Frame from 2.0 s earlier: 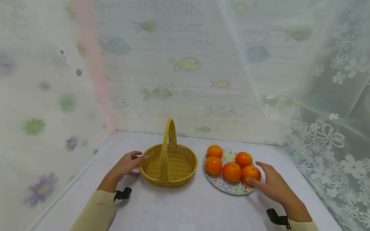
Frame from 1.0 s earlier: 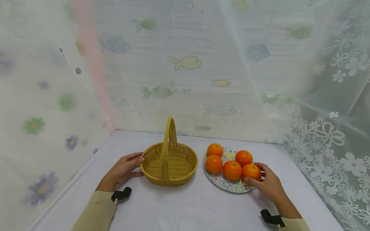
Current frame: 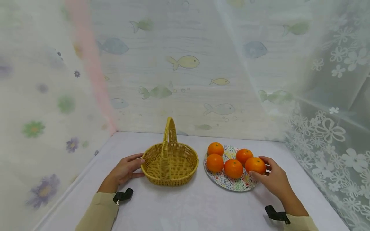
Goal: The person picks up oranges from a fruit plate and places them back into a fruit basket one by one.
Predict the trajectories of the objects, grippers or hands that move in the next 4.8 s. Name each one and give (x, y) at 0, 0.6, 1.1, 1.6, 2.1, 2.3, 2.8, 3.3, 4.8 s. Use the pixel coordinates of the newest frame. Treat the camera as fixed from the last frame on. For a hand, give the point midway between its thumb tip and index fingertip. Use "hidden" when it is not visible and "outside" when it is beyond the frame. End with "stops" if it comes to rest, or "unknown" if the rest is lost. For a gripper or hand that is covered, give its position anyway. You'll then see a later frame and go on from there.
orange: (255, 166) (246, 147) (234, 139) (214, 139) (201, 147) (197, 150) (188, 157) (182, 162) (182, 168)
right hand: (252, 163) (243, 144) (232, 136) (211, 138) (199, 145) (195, 147) (186, 155) (181, 162) (181, 165)

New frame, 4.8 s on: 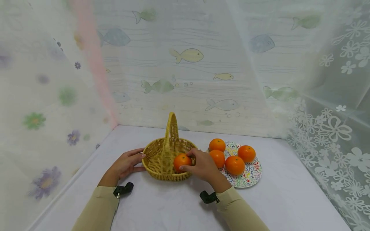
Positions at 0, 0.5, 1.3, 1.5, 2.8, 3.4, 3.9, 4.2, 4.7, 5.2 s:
orange: (246, 154) (246, 154) (246, 154) (246, 154) (246, 154) (246, 153) (247, 152) (247, 152) (247, 148) (244, 143)
right hand: (182, 161) (181, 162) (195, 150) (205, 146) (241, 142) (242, 148) (244, 150) (244, 148) (245, 144) (241, 139)

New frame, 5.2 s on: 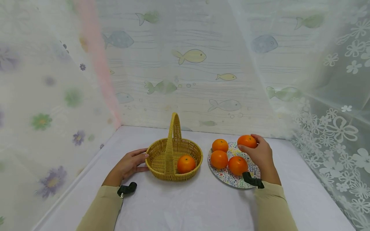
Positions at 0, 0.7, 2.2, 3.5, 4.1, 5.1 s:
orange: (187, 164) (187, 164) (187, 164) (181, 164) (171, 165) (169, 166)
orange: (247, 143) (236, 140) (207, 147) (193, 155) (191, 158) (189, 163)
right hand: (244, 139) (234, 135) (202, 145) (190, 153) (187, 156) (186, 161)

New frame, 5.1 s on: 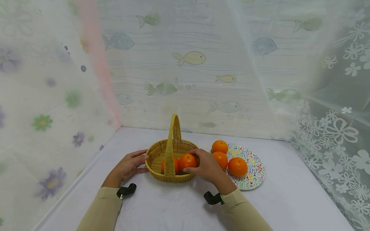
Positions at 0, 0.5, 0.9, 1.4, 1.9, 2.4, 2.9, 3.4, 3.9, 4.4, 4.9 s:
right hand: (185, 161) (184, 162) (185, 163) (185, 163) (185, 162) (186, 161) (195, 159) (211, 158) (227, 160) (232, 161) (234, 161)

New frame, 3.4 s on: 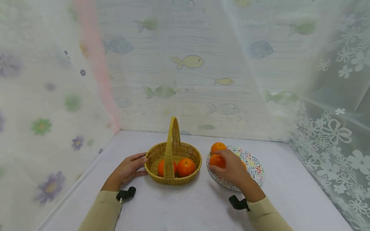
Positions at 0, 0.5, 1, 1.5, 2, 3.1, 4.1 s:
orange: (236, 169) (236, 169) (236, 169) (237, 169) (237, 169) (237, 163) (220, 152)
right hand: (210, 160) (226, 162) (231, 162) (233, 163) (232, 165) (232, 159) (215, 149)

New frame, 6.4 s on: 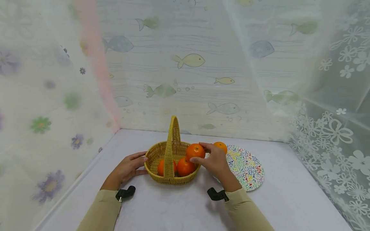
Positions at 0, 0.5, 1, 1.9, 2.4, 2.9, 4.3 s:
orange: (167, 168) (163, 167) (158, 165) stops
orange: (186, 167) (183, 167) (176, 167) stops
orange: (195, 153) (195, 154) (192, 157) (192, 158) (191, 159) (190, 162) (189, 163)
right hand: (193, 151) (193, 152) (189, 155) (190, 155) (189, 157) (188, 159) (187, 160)

